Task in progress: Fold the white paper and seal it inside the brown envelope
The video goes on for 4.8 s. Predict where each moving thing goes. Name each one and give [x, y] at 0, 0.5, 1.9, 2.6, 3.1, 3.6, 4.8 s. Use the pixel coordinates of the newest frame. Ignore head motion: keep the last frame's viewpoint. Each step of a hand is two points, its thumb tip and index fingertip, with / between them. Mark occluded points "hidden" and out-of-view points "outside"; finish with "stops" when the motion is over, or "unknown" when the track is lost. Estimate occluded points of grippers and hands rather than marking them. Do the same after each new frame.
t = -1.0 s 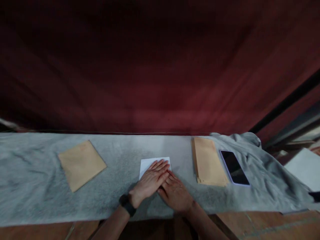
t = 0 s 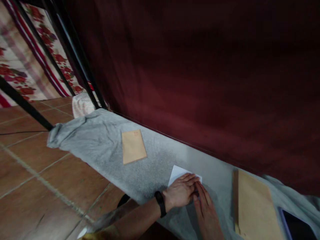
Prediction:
folded white paper: [185, 181] [183, 181] [194, 175] [193, 187] [189, 184] [191, 186] [197, 194]
brown envelope: [134, 146] [134, 146] [134, 146] [134, 146] [134, 146] [134, 146] [158, 159]
left hand: [197, 196]/[200, 185] [193, 201]/[192, 181] [184, 167]/[183, 164] [177, 178]/[179, 172] [188, 189]/[189, 176] [192, 195]/[188, 175] [174, 169]/[176, 170]
right hand: [195, 200]/[197, 184] [197, 197]/[192, 184] [202, 181]/[201, 182] [202, 184]/[203, 175] [190, 192]/[192, 177] [198, 197]/[198, 183] [177, 185]/[179, 169]

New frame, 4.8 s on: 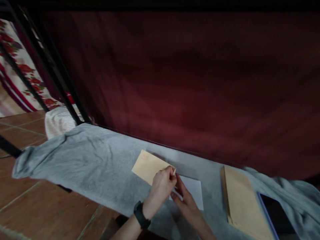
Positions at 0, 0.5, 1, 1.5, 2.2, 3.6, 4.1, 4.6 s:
brown envelope: [153, 169] [165, 172] [171, 180] [172, 180] [173, 178] [153, 172] [149, 173] [152, 174]
left hand: [169, 177]/[172, 178] [181, 189]/[180, 162] [176, 198]/[184, 169] [174, 190]/[186, 170] [176, 188]/[190, 174] [149, 185]/[158, 161] [144, 187]/[154, 162] [148, 186]/[158, 162]
right hand: [174, 192]/[174, 176] [183, 190]/[177, 179] [188, 185]/[187, 185] [197, 184]/[196, 181] [190, 183]/[186, 183] [186, 192]/[188, 179] [194, 193]/[198, 189] unknown

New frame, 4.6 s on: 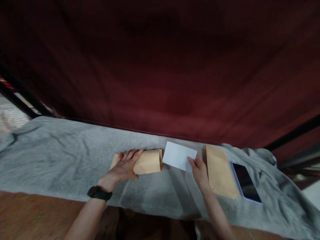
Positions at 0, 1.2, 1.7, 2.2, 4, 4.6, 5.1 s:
brown envelope: [137, 163] [151, 168] [155, 169] [156, 168] [172, 158] [174, 177] [174, 177]
left hand: [134, 175]/[142, 150] [151, 183]/[158, 154] [155, 183]/[163, 156] [155, 182]/[165, 157] unknown

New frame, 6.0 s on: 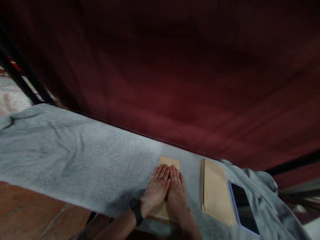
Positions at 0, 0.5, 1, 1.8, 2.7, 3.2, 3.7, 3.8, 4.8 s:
left hand: [168, 180]/[171, 169] [178, 177]/[175, 163] [180, 200]/[177, 176] [179, 226]/[182, 204] [174, 235]/[184, 223] [171, 228]/[174, 228] unknown
right hand: [171, 182]/[169, 169] [174, 178]/[172, 166] [177, 175]/[174, 166] [174, 178]/[174, 166] [164, 180]/[163, 168] [163, 182]/[165, 168] [165, 188]/[161, 176] [166, 188]/[161, 177] [164, 199]/[165, 181]

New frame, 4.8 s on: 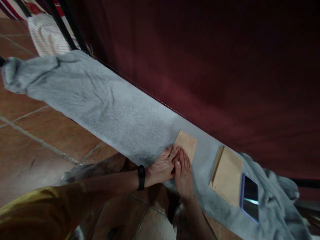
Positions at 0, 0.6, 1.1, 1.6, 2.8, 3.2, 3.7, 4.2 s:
brown envelope: [181, 155] [180, 154] [183, 154] [182, 145] [180, 145] stops
left hand: [176, 171]/[183, 153] [175, 165]/[183, 148] [174, 170]/[179, 146] [171, 156]/[181, 146] [175, 160]/[180, 152] [174, 161]/[181, 151] [175, 151]/[180, 144] [189, 146]/[190, 138]
right hand: [177, 164]/[180, 151] [180, 162]/[183, 149] [180, 159]/[184, 147] [180, 155]/[182, 144] [184, 166]/[185, 152] [176, 161]/[180, 148] [177, 161]/[180, 149] [176, 160]/[179, 153]

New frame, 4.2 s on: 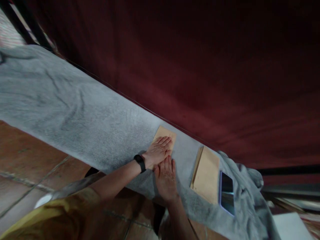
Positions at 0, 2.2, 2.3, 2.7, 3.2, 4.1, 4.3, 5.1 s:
left hand: [170, 151]/[172, 142] [160, 161]/[161, 143] [156, 162]/[159, 144] [165, 158]/[169, 150] [172, 149]/[176, 142] [171, 162]/[176, 152] [170, 167]/[175, 156] [166, 191]/[172, 173]
right hand: [157, 167]/[161, 158] [175, 161]/[180, 152] [167, 163]/[169, 152] [158, 169]/[160, 158] [156, 183]/[152, 170] [164, 174]/[159, 172] [169, 169]/[164, 169] [168, 157]/[164, 151]

